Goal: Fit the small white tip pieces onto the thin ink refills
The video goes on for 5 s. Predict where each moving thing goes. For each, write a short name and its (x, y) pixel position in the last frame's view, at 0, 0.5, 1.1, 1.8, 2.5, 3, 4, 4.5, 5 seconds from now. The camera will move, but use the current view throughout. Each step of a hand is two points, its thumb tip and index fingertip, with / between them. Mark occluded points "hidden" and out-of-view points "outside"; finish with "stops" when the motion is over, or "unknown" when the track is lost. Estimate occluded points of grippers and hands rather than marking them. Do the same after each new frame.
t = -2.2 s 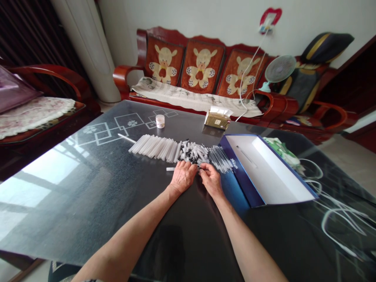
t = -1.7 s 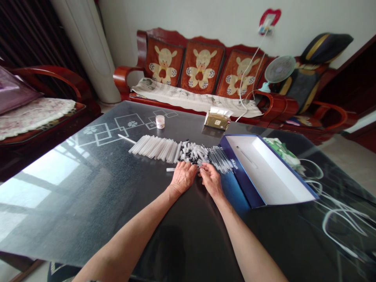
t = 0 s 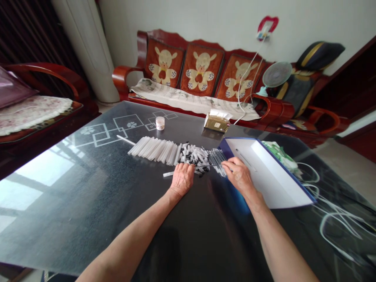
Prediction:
translucent pen barrel: (176, 172) (177, 172) (201, 180) (203, 169) (207, 176) hidden hidden hidden hidden
left hand: (193, 170)/(193, 169) (193, 171)/(195, 169) (213, 207)/(221, 206) (203, 171)/(202, 172) (210, 178)/(211, 185) (182, 151)/(180, 155) (187, 164)/(188, 163) stops
right hand: (224, 165)/(220, 164) (220, 166)/(220, 165) (202, 171)/(196, 172) (209, 167)/(208, 163) (219, 165)/(216, 166) (208, 170)/(205, 167) (203, 170)/(201, 168) (234, 149)/(231, 146) (250, 158)/(251, 164)

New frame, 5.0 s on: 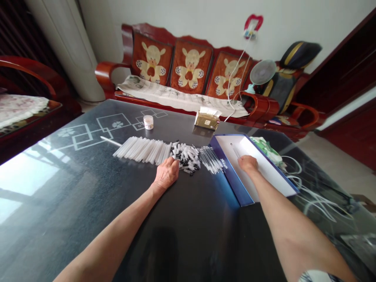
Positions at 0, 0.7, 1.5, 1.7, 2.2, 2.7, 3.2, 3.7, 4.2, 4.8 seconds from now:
translucent pen with cap: hidden (182, 178) (174, 171) (174, 172) (175, 172) (174, 172) (174, 172) (174, 172) (171, 173) (165, 174)
left hand: (177, 165)/(179, 163) (188, 157)/(193, 159) (188, 173)/(188, 170) (189, 173)/(188, 171) (189, 173)/(188, 171) (189, 173)/(187, 173) (189, 173)/(187, 173) (189, 173)/(187, 173) (189, 173)/(187, 173) (185, 169)/(184, 170)
right hand: (239, 154)/(240, 160) (182, 180)/(179, 183) (193, 170)/(191, 172) (193, 171)/(191, 170) (193, 173)/(192, 170) (192, 173)/(192, 170) (193, 173)/(192, 169) (192, 173)/(192, 170) (195, 172)/(195, 170) (192, 161)/(190, 159)

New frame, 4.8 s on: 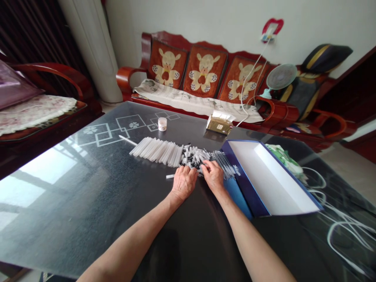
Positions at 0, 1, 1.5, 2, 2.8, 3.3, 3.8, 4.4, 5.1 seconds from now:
translucent pen with cap: (179, 175) (180, 175) hidden hidden (203, 172) (205, 175) hidden hidden hidden
left hand: (198, 173)/(195, 173) (200, 176)/(199, 173) (197, 171)/(203, 168) (183, 161)/(177, 159) (204, 175)/(206, 179) (206, 176)/(206, 183) (183, 154)/(181, 159) (182, 159)/(181, 157) (185, 174)/(186, 176)
right hand: (204, 165)/(202, 162) (207, 176)/(203, 175) (228, 163)/(226, 163) unknown

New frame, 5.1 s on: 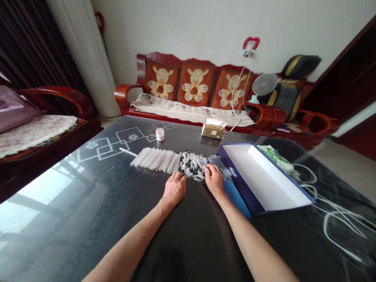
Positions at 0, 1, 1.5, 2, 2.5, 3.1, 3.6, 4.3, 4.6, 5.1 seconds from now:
right hand: (207, 169)/(205, 165) (186, 154)/(182, 156) (197, 159)/(193, 155) (196, 178)/(196, 169) (196, 179)/(196, 169) (203, 189)/(203, 177) (202, 187)/(204, 175) (202, 186)/(204, 176) stops

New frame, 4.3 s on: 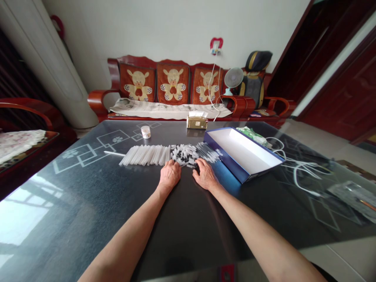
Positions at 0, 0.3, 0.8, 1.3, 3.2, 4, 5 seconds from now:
translucent pen barrel: hidden hidden hidden hidden (168, 149) (183, 158) (167, 167)
left hand: (180, 166)/(178, 169) (180, 166)/(178, 169) (181, 166)/(178, 168) (181, 166)/(179, 169) (167, 154)/(167, 152) (183, 155)/(180, 158) (180, 160)/(180, 159)
right hand: (195, 170)/(194, 161) (195, 169)/(194, 161) (196, 168)/(195, 163) (196, 166)/(195, 167) (196, 168)/(196, 167) (193, 165)/(192, 162) (207, 157)/(204, 155)

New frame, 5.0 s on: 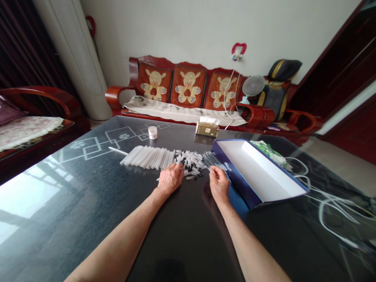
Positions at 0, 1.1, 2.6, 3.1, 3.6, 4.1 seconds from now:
translucent pen barrel: (168, 175) (171, 177) (170, 177) (171, 178) (174, 176) (173, 168)
thin ink refill: hidden hidden (209, 161) (207, 170) (196, 172) (196, 163)
left hand: (182, 170)/(183, 168) (187, 173)/(187, 171) (187, 173)/(187, 170) (189, 174)/(187, 173) (192, 176)/(191, 174) (190, 166)/(188, 168)
right hand: (213, 171)/(210, 168) (211, 166)/(213, 168) (210, 162)/(209, 159) (214, 167)/(209, 167) (200, 171)/(195, 172) (204, 159)/(205, 159)

